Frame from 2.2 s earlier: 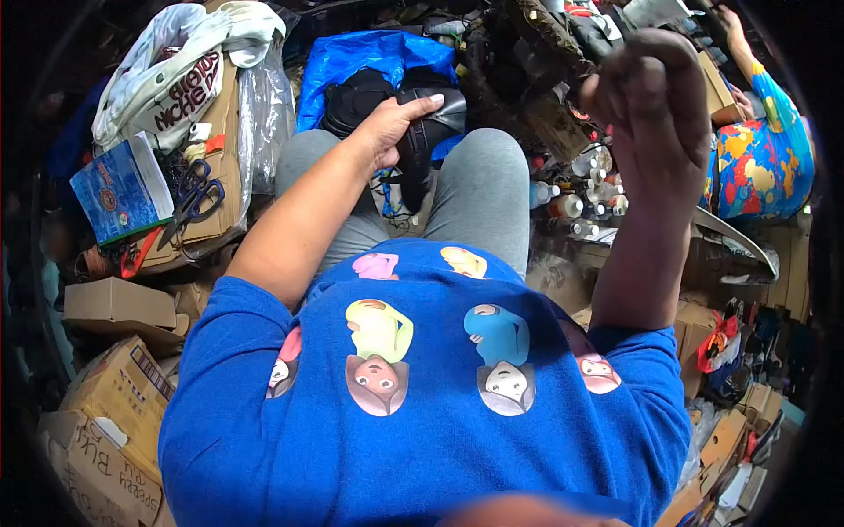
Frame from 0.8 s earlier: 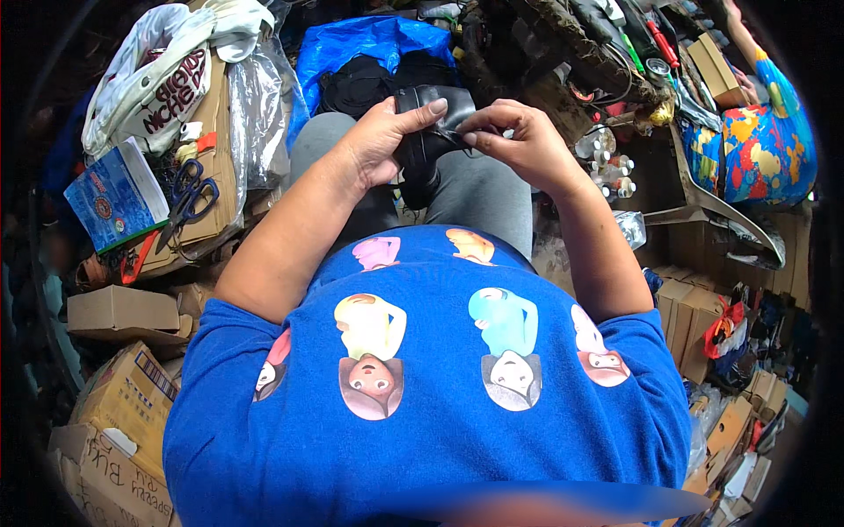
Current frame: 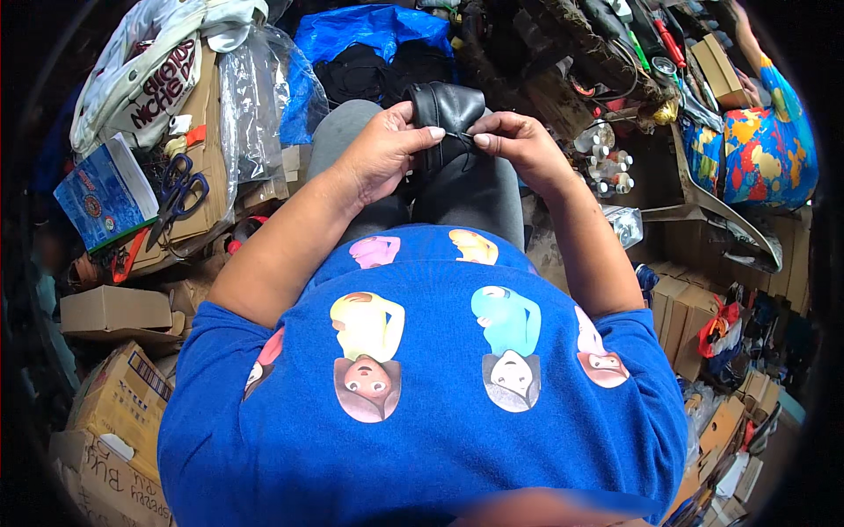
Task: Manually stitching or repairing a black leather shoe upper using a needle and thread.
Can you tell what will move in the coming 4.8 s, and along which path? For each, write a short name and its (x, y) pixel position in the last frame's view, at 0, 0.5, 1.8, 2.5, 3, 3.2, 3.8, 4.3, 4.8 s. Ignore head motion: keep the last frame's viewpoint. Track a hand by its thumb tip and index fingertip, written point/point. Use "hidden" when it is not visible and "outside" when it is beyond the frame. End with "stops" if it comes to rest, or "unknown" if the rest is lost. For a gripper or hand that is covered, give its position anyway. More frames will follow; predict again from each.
right hand: (477, 144)/(469, 134) (489, 142)/(484, 134) (477, 142)/(470, 134) (496, 146)/(490, 138) (493, 143)/(487, 133) (491, 145)/(488, 133) (480, 145)/(474, 138) (473, 153)/(466, 145) (480, 155)/(470, 142)

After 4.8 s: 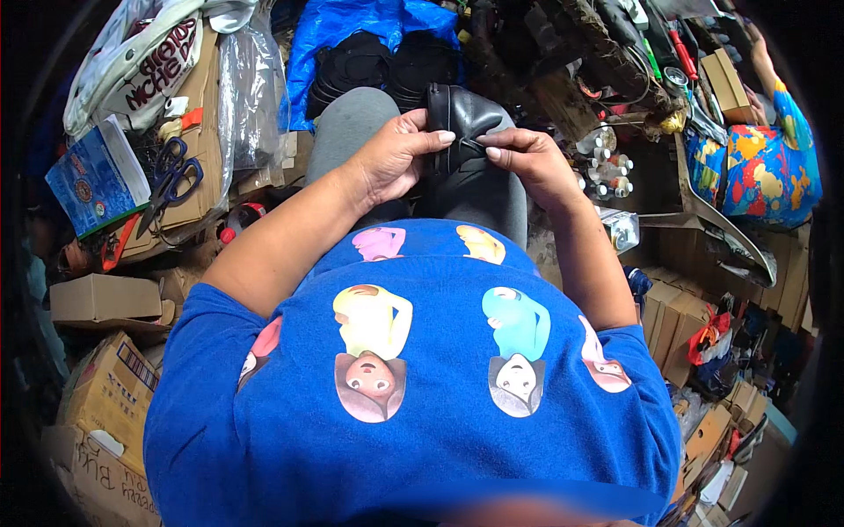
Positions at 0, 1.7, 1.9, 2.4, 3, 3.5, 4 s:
black leather shoe upper: (460, 125) (433, 105) (425, 105) (422, 101) (430, 110) (410, 129) (421, 134)
sewing needle with black thread: (473, 142) hidden hidden hidden (229, 96) hidden hidden
left hand: (450, 135)/(464, 122) (405, 124)/(409, 119) (382, 125)/(394, 119) (383, 128)/(397, 120) (212, 85)/(239, 85) (315, 116)/(303, 99) (400, 119)/(420, 117)
right hand: (487, 152)/(477, 138) (430, 112)/(428, 106) (428, 104)/(427, 113) (416, 108)/(417, 115) (442, 106)/(451, 114) (423, 117)/(425, 124) (516, 162)/(525, 149)

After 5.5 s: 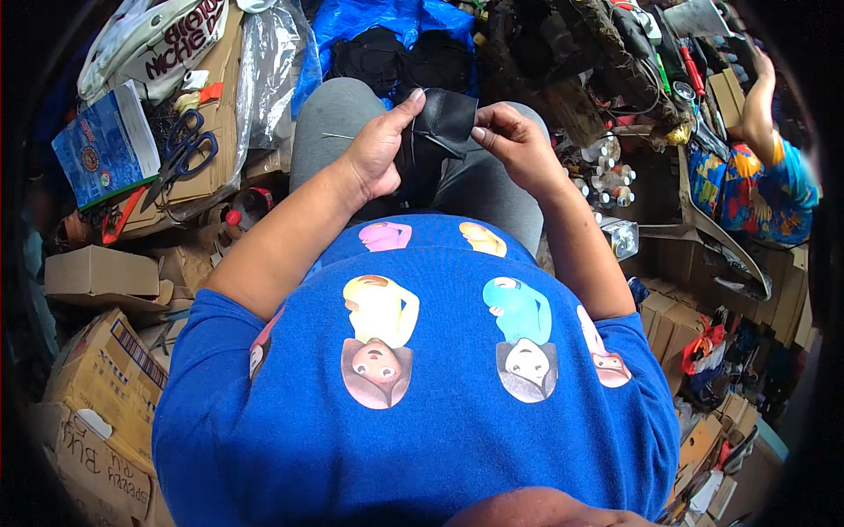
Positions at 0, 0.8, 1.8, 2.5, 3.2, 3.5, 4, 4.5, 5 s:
black leather shoe upper: (439, 129) (444, 133) (457, 136) (458, 140) (451, 175) (451, 175) (451, 175) (451, 175) (437, 165)
sewing needle with black thread: (338, 136) (338, 136) hidden hidden (363, 146) (246, 150) hidden hidden hidden
sewing needle with black thread: hidden hidden hidden (463, 138) (527, 162) (549, 171) (541, 160) hidden hidden
left hand: (416, 92)/(450, 106) (427, 96)/(457, 114) (462, 102)/(483, 120) (458, 99)/(480, 117) (356, 144)/(349, 140) (237, 171)/(239, 159) (202, 105)/(226, 137) (375, 163)/(372, 121) (418, 167)/(435, 119)
right hand: (472, 134)/(467, 128) (475, 144)/(469, 139) (481, 153)/(479, 138) (482, 145)/(479, 134) (788, 294)/(788, 262) (563, 184)/(563, 170) (546, 170)/(553, 172) (506, 176)/(518, 158) (456, 168)/(483, 126)

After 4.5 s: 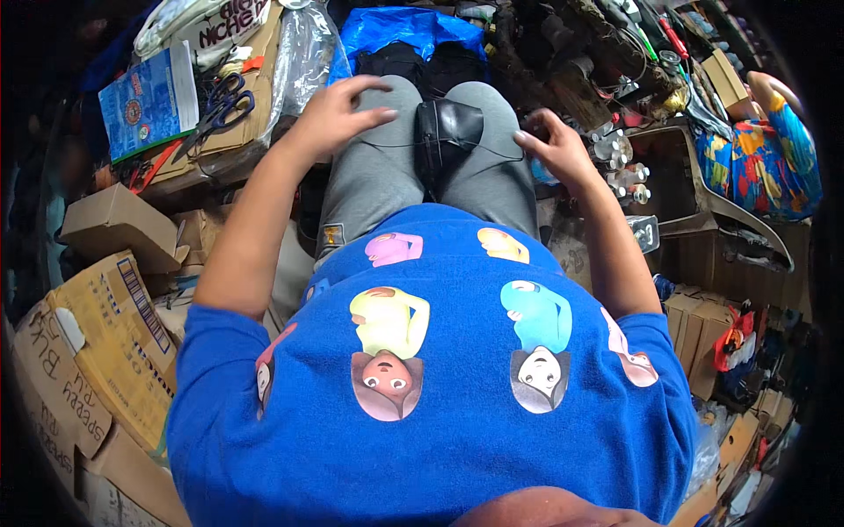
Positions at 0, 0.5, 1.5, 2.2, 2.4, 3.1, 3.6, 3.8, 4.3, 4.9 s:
black leather shoe upper: (446, 132) (446, 126) (464, 125) (463, 124) (463, 123) (455, 119) stops
sewing needle with black thread: hidden hidden hidden hidden hidden (440, 103) (449, 128) stops
sewing needle with black thread: hidden hidden (486, 135) (480, 137) (473, 139) (466, 137) stops
left hand: (389, 116)/(387, 85) (431, 135)/(445, 95) (452, 125)/(459, 92) (453, 127)/(459, 91) (455, 125)/(457, 90) (409, 111)/(432, 99) (426, 121)/(436, 113) (428, 122)/(439, 116) (427, 124)/(444, 119) (431, 132)/(438, 122)
right hand: (512, 137)/(523, 127) (466, 134)/(488, 100) (499, 142)/(497, 132) (490, 147)/(487, 136) (483, 145)/(484, 137) (493, 157)/(477, 139) (502, 147)/(474, 132) (500, 145)/(475, 131) (480, 144)/(466, 131) (470, 149)/(464, 131)

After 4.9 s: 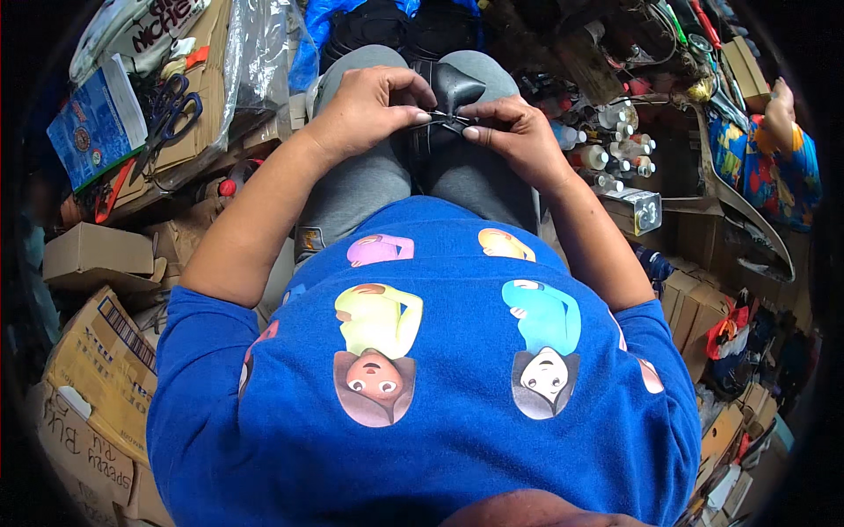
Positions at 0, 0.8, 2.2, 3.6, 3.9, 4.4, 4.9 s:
sewing needle with black thread: (440, 115) (492, 114) (517, 117) (480, 113) (481, 112) (467, 112) (465, 113)
sewing needle with black thread: (462, 121) (437, 110) hidden hidden hidden hidden (425, 102)
left hand: (420, 117)/(428, 103) (418, 114)/(421, 106) (384, 73)/(387, 42) (428, 95)/(440, 59) (428, 93)/(442, 56) (440, 100)/(448, 60) (396, 97)/(429, 84)
right hand: (468, 136)/(461, 114) (490, 121)/(492, 115) (528, 127)/(524, 112) (499, 126)/(494, 114) (499, 123)/(491, 109) (483, 121)/(474, 107) (492, 128)/(472, 110)

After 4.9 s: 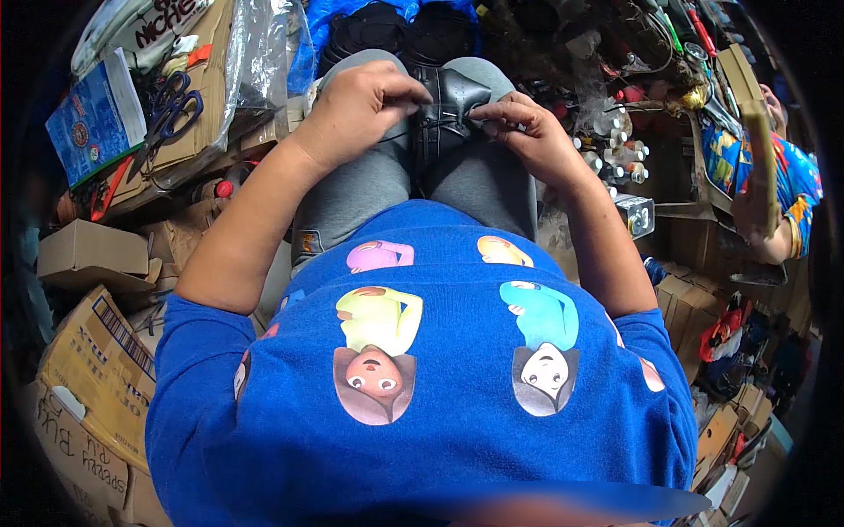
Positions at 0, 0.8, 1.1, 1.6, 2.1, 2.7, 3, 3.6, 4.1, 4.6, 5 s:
sewing needle with black thread: (427, 107) (447, 115) (450, 115) (448, 117) (492, 115) (540, 116) (521, 114) (475, 114) (480, 112) (469, 114) (467, 114)
left hand: (398, 101)/(432, 89) (419, 108)/(438, 108) (417, 113)/(436, 107) (434, 117)/(438, 109) (398, 112)/(412, 108) (293, 39)/(299, 60) (337, 52)/(340, 49) (424, 95)/(438, 62) (425, 95)/(438, 63) (426, 99)/(441, 62) (434, 103)/(442, 66)
right hand: (491, 134)/(472, 115) (485, 137)/(467, 120) (480, 135)/(467, 115) (468, 128)/(470, 118) (486, 123)/(482, 119) (593, 74)/(579, 83) (575, 110)/(567, 104) (491, 125)/(488, 112) (495, 121)/(490, 110) (484, 125)/(477, 113) (483, 120)/(475, 111)

